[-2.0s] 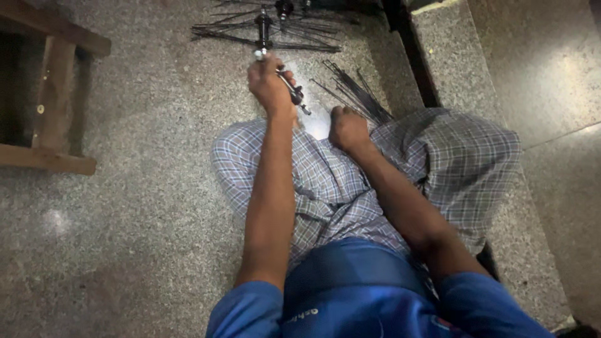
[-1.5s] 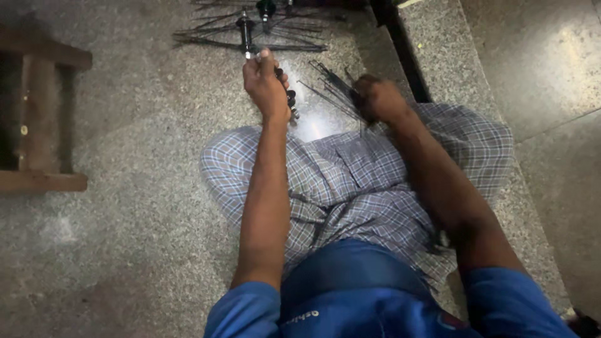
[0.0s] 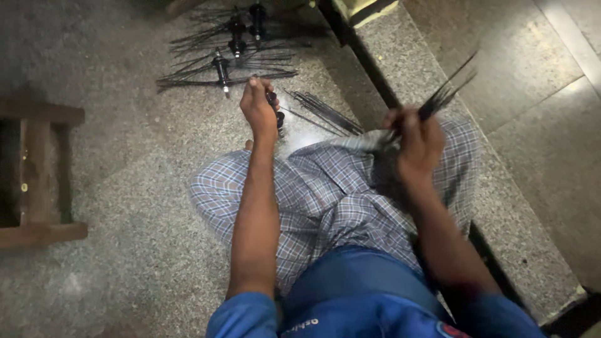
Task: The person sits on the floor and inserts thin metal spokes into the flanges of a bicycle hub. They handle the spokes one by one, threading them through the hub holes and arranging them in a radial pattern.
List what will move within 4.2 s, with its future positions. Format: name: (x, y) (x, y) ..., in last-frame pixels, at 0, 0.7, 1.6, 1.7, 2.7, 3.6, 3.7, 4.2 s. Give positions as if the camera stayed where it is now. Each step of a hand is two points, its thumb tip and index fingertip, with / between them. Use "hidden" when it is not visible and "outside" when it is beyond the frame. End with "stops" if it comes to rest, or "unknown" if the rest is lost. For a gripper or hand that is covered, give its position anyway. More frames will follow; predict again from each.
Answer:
black bicycle hub: (273, 105) (286, 116) (289, 51) (291, 37) (302, 38) (311, 46) (307, 43) (315, 47)
bunch of black spokes: (429, 106) (377, 177) (444, 96) (443, 75) (390, 64) (372, 72) (378, 67) (375, 62)
left hand: (253, 80)/(267, 86) (266, 89)/(283, 94) (306, 46)/(298, 37) (305, 30)/(298, 21) (325, 41)/(314, 20) (328, 47)/(323, 30) (325, 43)/(320, 27) (334, 47)/(326, 29)
right hand: (413, 116)/(401, 117) (380, 170)/(373, 165) (393, 95)/(389, 97) (396, 69)/(391, 61) (354, 39)/(346, 38) (339, 47)/(339, 50) (343, 45)/(340, 50) (350, 61)/(348, 59)

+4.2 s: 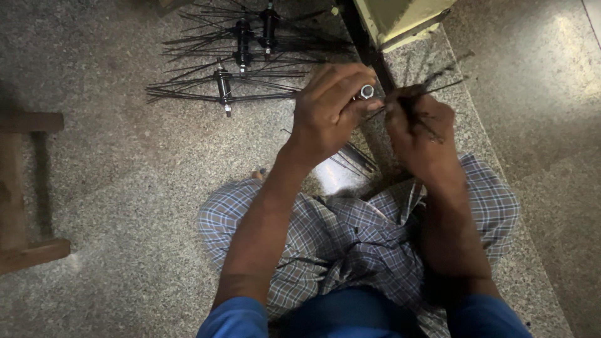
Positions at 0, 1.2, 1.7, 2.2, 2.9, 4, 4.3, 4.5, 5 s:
black bicycle hub: (357, 98) (353, 96) (354, 97) (352, 96) (326, 82) (347, 90) stops
bunch of black spokes: (415, 101) (454, 117) (452, 115) (399, 117) (364, 122) (446, 135) (445, 131) (447, 132) (408, 112)
left hand: (381, 101)/(375, 78) (377, 102)/(374, 75) (380, 104)/(375, 78) (372, 103)/(370, 77) (345, 79)/(335, 62) (367, 93)/(365, 71) stops
right hand: (392, 109)/(389, 104) (426, 99)/(420, 107) (422, 100)/(417, 107) (390, 116)/(391, 115) (362, 109)/(368, 87) (424, 111)/(429, 105) (426, 108)/(430, 107) (430, 110)/(433, 103) (386, 110)/(385, 107)

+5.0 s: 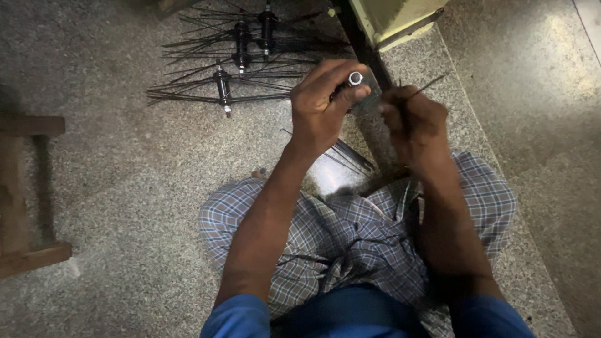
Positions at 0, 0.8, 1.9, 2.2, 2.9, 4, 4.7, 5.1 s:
black bicycle hub: (347, 86) (347, 86) (350, 88) (351, 88) (351, 89) (329, 88) (345, 95) (348, 97)
bunch of black spokes: (406, 108) (415, 89) (430, 100) (434, 102) (433, 99) (420, 106) (445, 123) (437, 120)
left hand: (367, 90)/(364, 68) (367, 87)/(366, 66) (372, 91)/(369, 68) (372, 91)/(370, 69) (374, 93)/(373, 70) (345, 85)/(335, 62) (370, 98)/(358, 88) (374, 100)/(362, 89)
right hand: (384, 106)/(383, 103) (396, 94)/(394, 95) (407, 94)/(398, 90) (413, 95)/(396, 92) (408, 91)/(398, 95) (407, 100)/(394, 111) (428, 112)/(410, 105) (417, 112)/(405, 105)

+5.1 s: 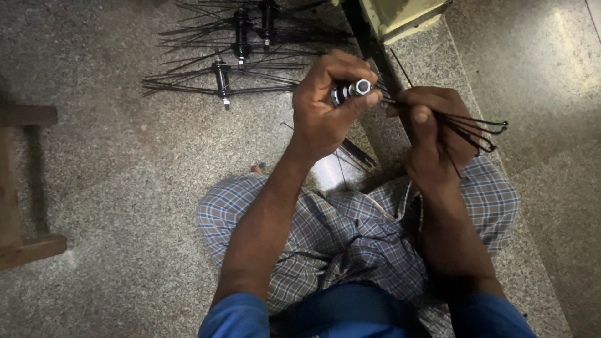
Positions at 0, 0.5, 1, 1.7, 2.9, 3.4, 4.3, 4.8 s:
bunch of black spokes: (441, 116) (418, 113) (455, 113) (452, 114) (448, 117) (441, 121) (397, 112) (471, 105)
left hand: (376, 95)/(364, 84) (380, 98)/(378, 76) (377, 94)/(373, 73) (381, 99)/(377, 78) (372, 94)/(360, 81) (376, 97)/(363, 84) (373, 97)/(365, 82) (362, 92)/(358, 73)
right hand: (420, 108)/(408, 101) (392, 110)/(392, 109) (436, 102)/(417, 110) (436, 102)/(418, 99) (435, 110)/(416, 98) (424, 112)/(407, 102) (377, 116)/(385, 119) (459, 105)/(452, 114)

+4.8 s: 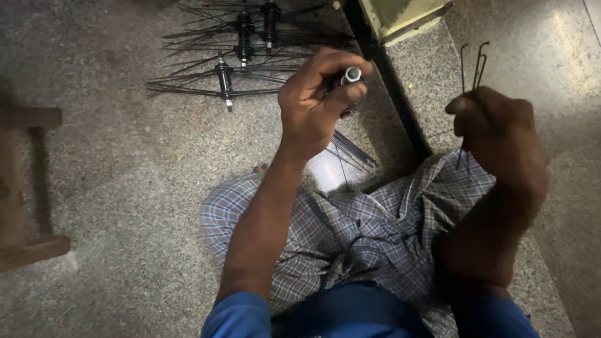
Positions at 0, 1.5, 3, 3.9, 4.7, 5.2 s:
black bicycle hub: (347, 84) (360, 104) (351, 94) (367, 104) stops
bunch of black spokes: (471, 101) (571, 159) (474, 102) (411, 84) (400, 84) (395, 93)
left hand: (362, 88)/(358, 70) (386, 115)/(384, 92) (375, 102)/(372, 82) (385, 113)/(388, 92) (376, 96)/(386, 78) (381, 103)/(379, 84)
right hand: (460, 101)/(453, 110) (557, 160)/(537, 152) (432, 92)/(416, 96) (392, 102)/(400, 105) (379, 105)/(392, 110) (381, 123)/(393, 124)

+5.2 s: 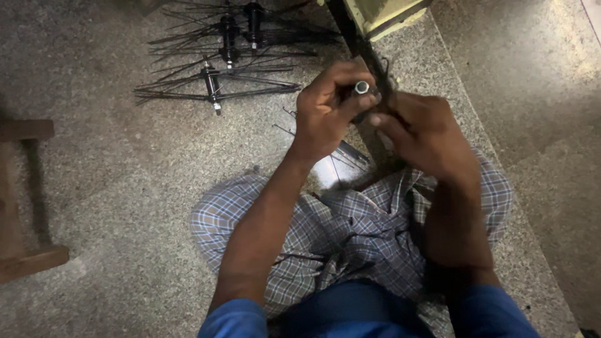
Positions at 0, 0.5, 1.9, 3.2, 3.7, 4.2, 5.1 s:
black bicycle hub: (357, 97) (358, 100) (360, 102) (356, 103) (359, 105) (353, 101) (312, 73)
bunch of black spokes: (387, 89) (513, 87) (476, 81) (483, 78) (460, 70) hidden hidden
left hand: (372, 100)/(369, 80) (379, 107)/(377, 90) (375, 104)/(384, 89) (380, 111)/(376, 88) (382, 115)/(380, 91) (377, 109)/(374, 88) (317, 70)/(322, 55)
right hand: (374, 119)/(386, 120) (485, 83)/(460, 102) (433, 79)/(427, 97) (453, 84)/(433, 83) (421, 80)/(410, 80) (411, 82)/(406, 74) (358, 132)/(364, 130)

